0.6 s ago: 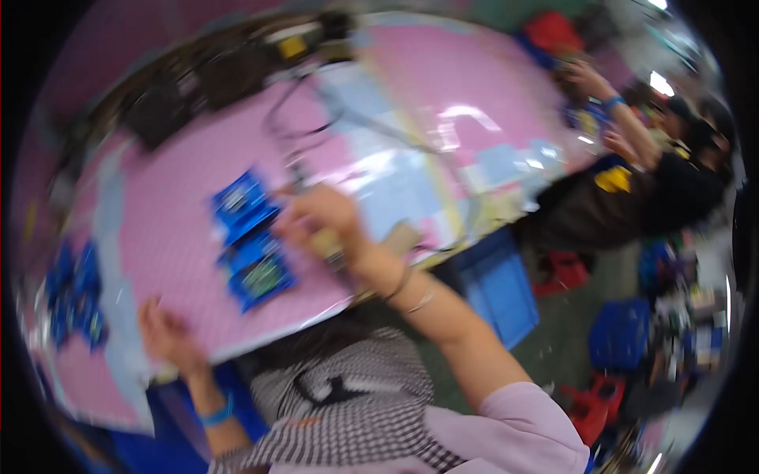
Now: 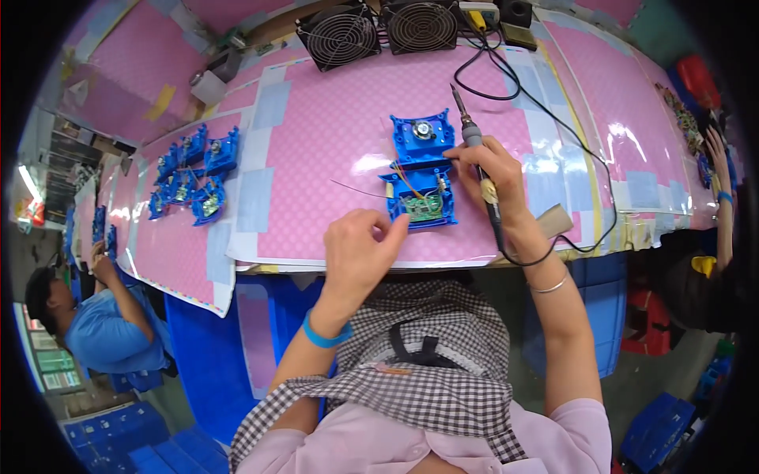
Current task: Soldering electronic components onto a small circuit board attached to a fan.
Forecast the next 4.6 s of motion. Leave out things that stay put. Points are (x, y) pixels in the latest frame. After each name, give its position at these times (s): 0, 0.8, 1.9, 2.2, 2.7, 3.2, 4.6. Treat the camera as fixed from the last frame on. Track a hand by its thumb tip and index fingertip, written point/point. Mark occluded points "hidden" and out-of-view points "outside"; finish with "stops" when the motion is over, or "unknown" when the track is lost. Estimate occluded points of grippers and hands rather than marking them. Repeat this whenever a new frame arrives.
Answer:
soldering iron: (483, 172) (528, 200) (524, 195) (529, 180) (524, 178) (532, 176) (468, 184)
left hand: (405, 223)/(384, 230) (388, 173)/(391, 166) (404, 164)/(406, 156) (419, 163)/(425, 154) (428, 158)/(431, 146) (337, 218)/(336, 215) (404, 204)/(396, 189)
right hand: (463, 165)/(463, 161) (504, 191)/(498, 178) (497, 183)/(496, 167) (507, 174)/(505, 160) (503, 173)/(501, 160) (514, 171)/(510, 159) (450, 165)/(455, 145)

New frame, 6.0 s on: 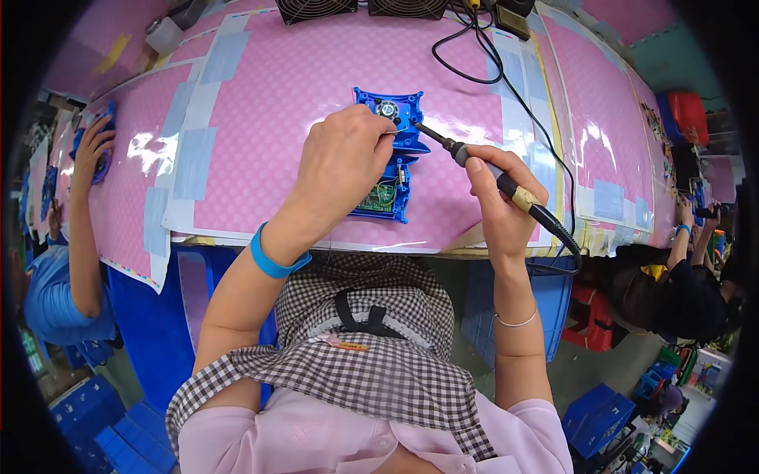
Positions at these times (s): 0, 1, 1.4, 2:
soldering iron: (496, 175) (516, 185) (522, 187) (497, 195)
left hand: (385, 136)/(386, 132) (388, 133)/(388, 132) (386, 133)/(385, 131) (351, 132)/(344, 126)
right hand: (472, 161)/(473, 147) (493, 168)/(492, 157) (503, 168)/(505, 151) (478, 182)/(479, 165)

